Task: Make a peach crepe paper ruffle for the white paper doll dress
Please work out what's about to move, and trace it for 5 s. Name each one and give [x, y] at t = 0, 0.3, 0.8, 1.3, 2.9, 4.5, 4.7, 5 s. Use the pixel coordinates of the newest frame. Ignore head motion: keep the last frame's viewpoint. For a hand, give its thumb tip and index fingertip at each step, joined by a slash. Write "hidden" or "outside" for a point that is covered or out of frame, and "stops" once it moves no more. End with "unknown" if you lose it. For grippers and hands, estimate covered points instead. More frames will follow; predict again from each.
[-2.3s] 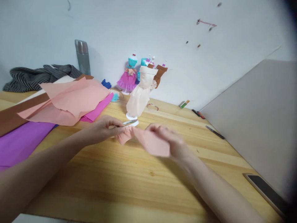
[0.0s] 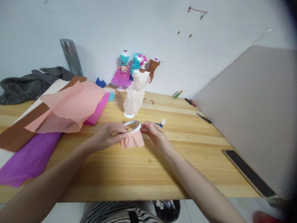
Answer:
white double-sided tape roll: [132, 127] [130, 127] [132, 127] [130, 127] [136, 134] [146, 142] [148, 147] [141, 144]
peach crepe paper ruffle strip: [132, 140] [135, 141] [138, 146] [135, 147] [140, 163] [151, 170] [152, 181] [145, 173]
left hand: [128, 135]/[126, 141] [128, 135]/[125, 142] [129, 136]/[124, 144] [126, 136]/[124, 143] [128, 140]/[123, 148] [137, 149]/[135, 156] [140, 155]/[133, 163] [136, 153]/[128, 161]
right hand: [149, 124]/[145, 129] [140, 134]/[144, 139] [144, 137]/[141, 138] [140, 139]/[136, 139] [163, 125]/[165, 127] [236, 211]/outside [215, 183]/[207, 172] [151, 158]/[142, 156]

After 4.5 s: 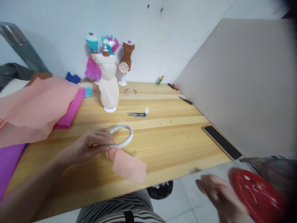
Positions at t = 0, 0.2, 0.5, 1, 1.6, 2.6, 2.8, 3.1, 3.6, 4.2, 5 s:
white double-sided tape roll: [120, 136] [121, 142] [113, 140] [106, 135] [108, 135] [108, 133] [106, 129] [108, 127] [107, 126] [107, 131] [118, 143]
peach crepe paper ruffle strip: [127, 165] [125, 178] [118, 171] [110, 161] [111, 160] [111, 159] [113, 153] [117, 149] [115, 147] [107, 173] [118, 171]
curled strip of tape backing: hidden hidden hidden hidden hidden hidden hidden hidden [127, 129] [134, 122] [124, 122]
left hand: [110, 146]/[110, 153] [111, 153]/[106, 162] [106, 152]/[100, 162] [101, 147]/[92, 158] [102, 147]/[95, 157] [103, 144]/[96, 155] [101, 140]/[94, 151] [101, 139]/[101, 147] [101, 139]/[100, 148] [88, 141]/[92, 149] [107, 156]/[102, 164]
right hand: [210, 179]/[209, 190] [186, 163]/[179, 153] [125, 153]/[116, 153] [121, 146]/[116, 149] [124, 144]/[116, 146] [123, 142]/[114, 140] [123, 138]/[121, 135] [120, 136]/[122, 140] [125, 134]/[129, 138] [140, 121]/[143, 123] [142, 116]/[140, 117]

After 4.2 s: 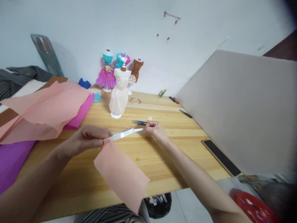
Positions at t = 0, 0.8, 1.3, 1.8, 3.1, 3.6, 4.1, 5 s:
white double-sided tape roll: [121, 135] [128, 147] [128, 145] [129, 143] [130, 143] [116, 129] [115, 130] [115, 133]
peach crepe paper ruffle strip: [120, 173] [127, 174] [130, 174] [134, 174] [133, 175] [128, 142] [121, 145] [120, 146]
blue thread snips: [140, 123] [145, 123] [143, 130] [141, 139] [140, 133] hidden hidden hidden
curled strip of tape backing: [138, 130] [132, 129] [133, 126] [133, 123] [127, 125] stops
left hand: [105, 141]/[106, 150] [118, 159]/[112, 166] unknown
right hand: [146, 129]/[149, 132] [147, 125]/[145, 125] [139, 134]/[141, 137] [138, 131]/[134, 141] [138, 129]/[139, 138] [140, 131]/[136, 132] [123, 141]/[127, 143] [124, 141]/[128, 143]

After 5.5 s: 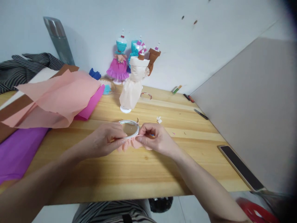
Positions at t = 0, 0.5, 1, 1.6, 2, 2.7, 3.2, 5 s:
white double-sided tape roll: [128, 129] [128, 129] [128, 129] [128, 130] [129, 131] [129, 133] [130, 132] [132, 140]
peach crepe paper ruffle strip: [132, 144] [131, 143] [129, 143] [131, 143] [131, 145] [131, 147] [133, 145] [135, 154]
left hand: [127, 139]/[121, 150] [126, 139]/[121, 150] [128, 139]/[121, 151] [127, 140]/[120, 149] [127, 141]/[122, 151] [129, 143]/[122, 155] [126, 143]/[120, 151] [125, 151]/[122, 154]
right hand: [135, 138]/[143, 140] [138, 140]/[144, 143] [136, 139]/[140, 141] [139, 140]/[144, 142] [137, 141]/[142, 145] [136, 139]/[144, 142] [142, 138]/[147, 140] [142, 144]/[138, 149]

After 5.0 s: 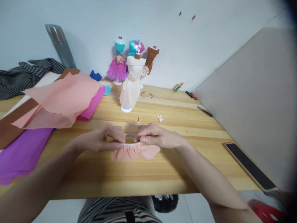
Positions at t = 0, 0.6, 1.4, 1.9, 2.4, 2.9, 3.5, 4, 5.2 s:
white double-sided tape roll: [131, 138] [131, 139] [133, 119] [135, 118] [135, 118] [133, 128] [129, 127] [128, 126] hidden
peach crepe paper ruffle strip: [134, 152] [130, 153] [129, 125] [131, 125] [130, 125] [129, 144] [138, 139] [138, 136] [137, 138]
left hand: [124, 149]/[121, 152] [115, 135]/[130, 123] [135, 132]/[132, 139] [131, 135]/[126, 139] [125, 125]/[122, 135] [130, 131]/[119, 138] [130, 135]/[119, 147] [130, 134]/[122, 146] unknown
right hand: [140, 141]/[137, 147] [142, 144]/[139, 147] [137, 124]/[132, 126] [139, 124]/[134, 125] [139, 124]/[134, 126] [133, 136]/[129, 139] [150, 121]/[143, 129] [140, 133]/[147, 136] [135, 135]/[139, 138]

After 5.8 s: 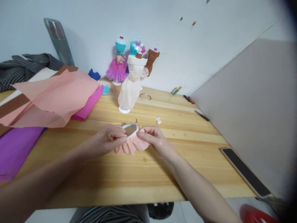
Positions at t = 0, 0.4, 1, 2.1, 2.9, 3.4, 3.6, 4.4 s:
white double-sided tape roll: [129, 130] [128, 129] [128, 129] [129, 131] [129, 129] [130, 129] [129, 131] [130, 138]
peach crepe paper ruffle strip: [133, 144] [129, 143] [130, 143] [133, 146] [132, 145] [134, 145] [134, 147] [128, 152]
left hand: [128, 138]/[117, 152] [127, 137]/[116, 150] [127, 138]/[117, 151] [129, 142]/[124, 154] [129, 140]/[125, 152] [130, 141]/[125, 152] [128, 143]/[122, 154] [127, 145]/[131, 145]
right hand: [137, 134]/[142, 142] [136, 137]/[138, 138] [135, 135]/[140, 139] [134, 138]/[139, 139] [136, 137]/[140, 140] [136, 134]/[140, 139] [135, 135]/[139, 139] [140, 137]/[135, 139]

